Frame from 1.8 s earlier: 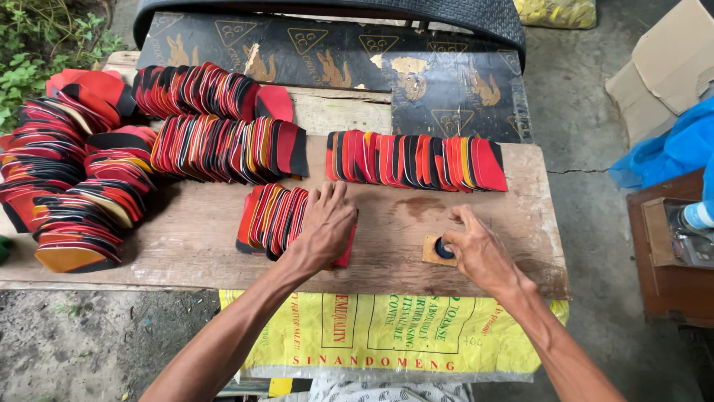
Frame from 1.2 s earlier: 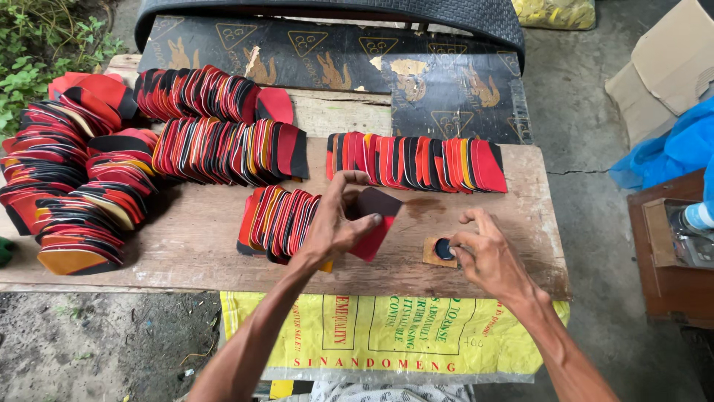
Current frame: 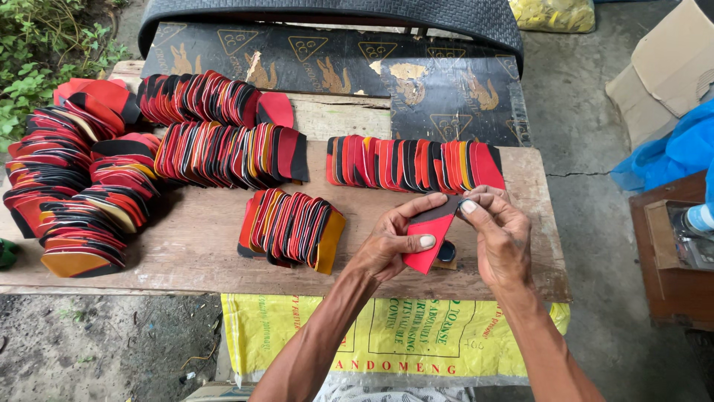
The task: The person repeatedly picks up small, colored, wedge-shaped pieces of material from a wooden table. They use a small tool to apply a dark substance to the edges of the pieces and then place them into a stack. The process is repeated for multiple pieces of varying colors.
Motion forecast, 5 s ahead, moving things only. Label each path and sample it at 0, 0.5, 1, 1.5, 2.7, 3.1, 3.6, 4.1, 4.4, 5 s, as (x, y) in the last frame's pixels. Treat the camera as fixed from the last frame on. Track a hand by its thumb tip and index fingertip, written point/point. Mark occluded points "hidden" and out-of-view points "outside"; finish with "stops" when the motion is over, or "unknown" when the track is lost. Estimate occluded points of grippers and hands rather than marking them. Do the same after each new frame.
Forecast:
red and dark brown wedge-shaped piece: (430, 232) (430, 232) (432, 224) (432, 218) (432, 213) (430, 210) (428, 206) (421, 200) stops
small dark applicator tool: (461, 202) (463, 202) (457, 208) (451, 213) (450, 214) (449, 214) (445, 232) (446, 248) (445, 247) (455, 216)
left hand: (432, 242)/(441, 197) (431, 242)/(441, 198) (432, 237)/(441, 188) (434, 233)/(444, 182) (431, 235)/(441, 177) (431, 237)/(439, 173) (431, 233)/(436, 170) (421, 224)/(425, 166) (417, 222)/(421, 165) (419, 227)/(426, 166)
right hand: (468, 210)/(467, 207) (476, 204)/(476, 200) (467, 211)/(467, 208) (460, 219)/(459, 216) (459, 219)/(458, 216) (458, 221)/(455, 218) (451, 235)/(449, 232) (454, 250)/(448, 245) (454, 249)/(446, 244) (464, 220)/(463, 215)

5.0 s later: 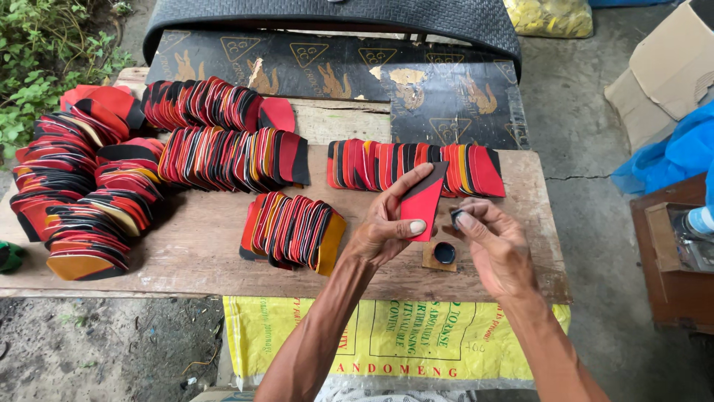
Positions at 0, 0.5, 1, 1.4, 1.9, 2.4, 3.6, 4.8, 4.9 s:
red and dark brown wedge-shaped piece: (422, 202) (427, 202) (424, 199) (422, 196) (431, 207) (446, 216) (507, 176) (497, 176) (497, 176)
yellow wedge-shaped piece: (330, 243) (330, 243) (330, 243) (330, 243) (330, 243) (330, 243) (330, 243) (356, 229) (347, 246)
small dark applicator tool: (455, 216) (445, 213) (438, 232) (437, 236) (451, 209) (476, 189) (479, 246) (447, 250) (451, 253)
left hand: (420, 226)/(427, 167) (426, 227)/(434, 167) (425, 222)/(429, 164) (424, 220)/(428, 163) (429, 231)/(439, 171) (437, 245)/(457, 184) (489, 169)/(492, 166) (344, 237)/(355, 215) (348, 236)/(358, 210)
right hand: (464, 220)/(464, 214) (454, 216)/(453, 210) (445, 238)/(442, 235) (444, 242)/(443, 238) (457, 217)/(459, 211) (491, 190)/(494, 184) (483, 248)/(485, 244) (455, 257)/(451, 248) (456, 257)/(454, 247)

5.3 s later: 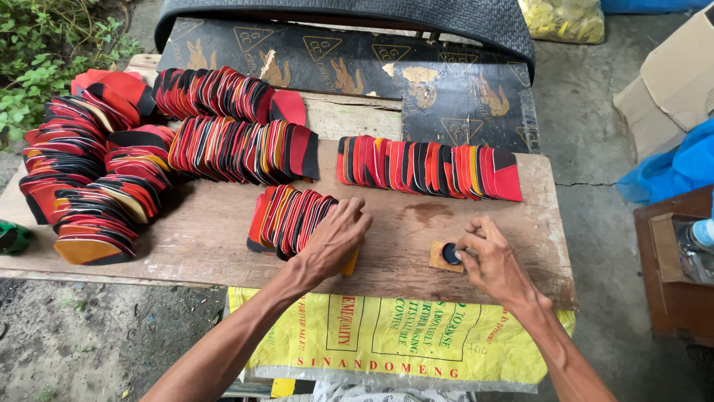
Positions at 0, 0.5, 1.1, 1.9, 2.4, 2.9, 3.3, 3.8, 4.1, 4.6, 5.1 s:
yellow wedge-shaped piece: (351, 259) (383, 234) (438, 225) (442, 236) (441, 232) (445, 218) (444, 214) (441, 206) (438, 202) stops
small dark applicator tool: (456, 252) (462, 241) (463, 223) (472, 207) (482, 205) (466, 220) (462, 221) (457, 231) stops
left hand: (354, 228)/(363, 214) (393, 217)/(378, 195) (442, 234)/(447, 186) (443, 249)/(456, 197) (443, 245)/(450, 207) (444, 236)/(451, 186) (444, 234)/(449, 183) (445, 234)/(449, 176) (442, 229)/(446, 173) (438, 224)/(441, 171) (437, 223)/(439, 170)
right hand: (461, 258)/(460, 247) (467, 248)/(469, 238) (473, 226)/(473, 223) (481, 213)/(480, 210) (491, 212)/(492, 206) (474, 223)/(471, 222) (470, 229)/(467, 225) (465, 233)/(462, 230) (461, 236)/(459, 234) stops

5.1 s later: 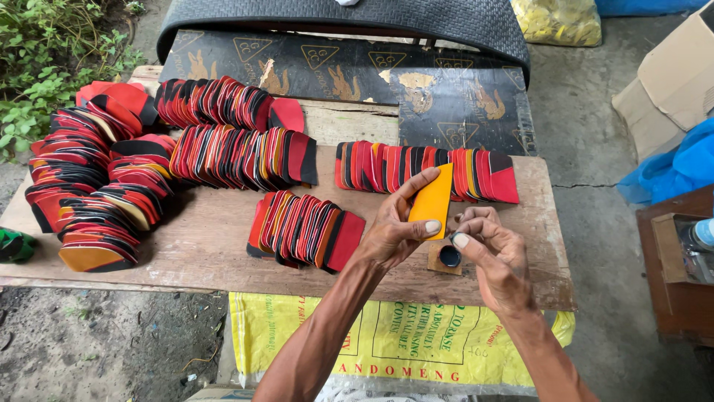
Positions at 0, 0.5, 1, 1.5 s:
yellow wedge-shaped piece: (431, 202) (444, 219) (445, 229) (445, 223)
small dark applicator tool: (452, 237) (468, 208) (483, 195) (474, 208)
left hand: (433, 226)/(435, 173) (443, 245)/(454, 186) (441, 259)/(459, 200) (442, 249)/(458, 190)
right hand: (459, 244)/(457, 242) (475, 216)/(475, 213) (493, 196)/(495, 191) (481, 213)/(480, 210)

